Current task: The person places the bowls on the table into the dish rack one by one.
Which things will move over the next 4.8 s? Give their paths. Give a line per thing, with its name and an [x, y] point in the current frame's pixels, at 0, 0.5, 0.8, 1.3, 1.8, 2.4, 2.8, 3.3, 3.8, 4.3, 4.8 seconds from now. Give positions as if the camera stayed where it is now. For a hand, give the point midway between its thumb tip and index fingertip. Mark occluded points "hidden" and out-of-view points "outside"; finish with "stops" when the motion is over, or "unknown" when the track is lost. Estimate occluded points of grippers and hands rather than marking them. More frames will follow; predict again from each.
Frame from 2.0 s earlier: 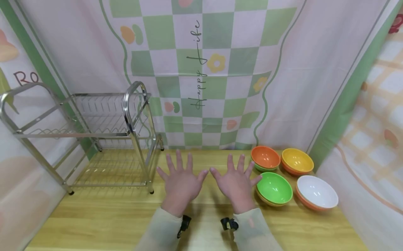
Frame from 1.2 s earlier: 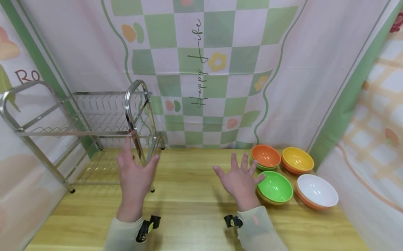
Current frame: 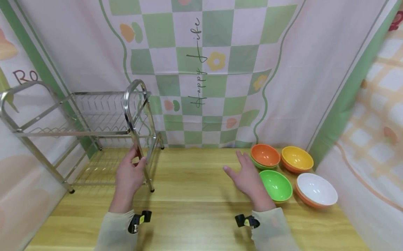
right hand: [240, 157] [270, 155] [293, 164] [294, 174] [292, 180] [294, 183] [295, 184] [297, 184] [299, 183] [301, 181] [303, 179]

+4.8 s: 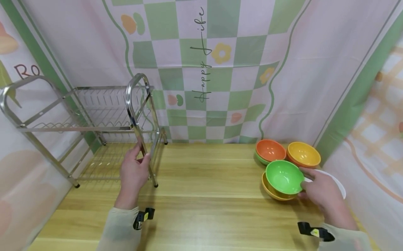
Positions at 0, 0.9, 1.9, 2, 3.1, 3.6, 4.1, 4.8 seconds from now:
green plastic bowl: [285, 177] [274, 172] [267, 175] [266, 175] [239, 173] [236, 173] [229, 172] [224, 172]
left hand: [155, 146] [155, 146] [151, 143] [150, 144] [154, 147] [190, 153] [210, 162] [216, 164]
right hand: [311, 177] [297, 170] [290, 172] [289, 172] [263, 169] [260, 167] [253, 166] [247, 165]

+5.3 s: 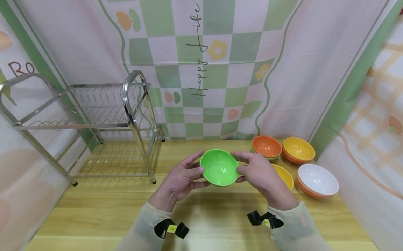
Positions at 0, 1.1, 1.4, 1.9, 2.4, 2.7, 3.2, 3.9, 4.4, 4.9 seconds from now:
green plastic bowl: [219, 167] [218, 167] [217, 167] [209, 164] [187, 165] [170, 165] [129, 166] [117, 162] [118, 158] [117, 158]
left hand: [213, 160] [211, 159] [211, 159] [202, 157] [179, 160] [162, 161] [119, 166] [109, 163] [111, 160] [111, 159]
right hand: [242, 161] [241, 161] [241, 161] [240, 148] [242, 141] [238, 140] [234, 140] [208, 136] [161, 143] [147, 141]

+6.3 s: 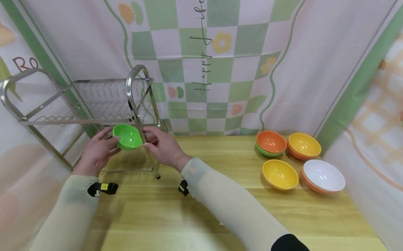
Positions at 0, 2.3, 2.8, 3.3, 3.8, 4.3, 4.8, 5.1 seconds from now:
green plastic bowl: [128, 137] hidden hidden [150, 130] stops
right hand: [151, 137] [151, 139] [152, 139] [152, 139] [152, 140] [153, 145] [157, 148] [182, 143]

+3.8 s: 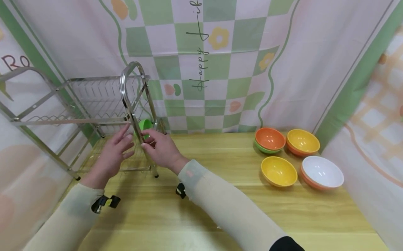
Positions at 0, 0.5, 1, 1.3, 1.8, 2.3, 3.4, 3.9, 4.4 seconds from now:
left hand: [137, 128] [147, 132] [149, 132] [149, 132] [149, 133] [149, 133] [149, 135] [151, 135] [154, 134]
right hand: [149, 139] [150, 144] [154, 147] [179, 141] [258, 151] [301, 169] [302, 182] [299, 179] [302, 177]

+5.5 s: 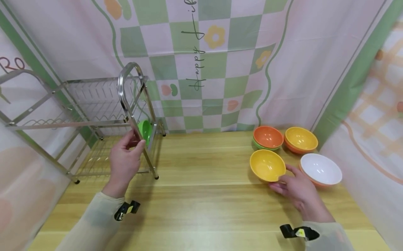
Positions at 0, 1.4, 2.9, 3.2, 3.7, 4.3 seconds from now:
yellow plastic bowl: [268, 166] [252, 154] [227, 160] [221, 163] stops
left hand: [153, 136] [181, 150] [212, 155] stops
right hand: [291, 171] [274, 157] [250, 159] [245, 162] stops

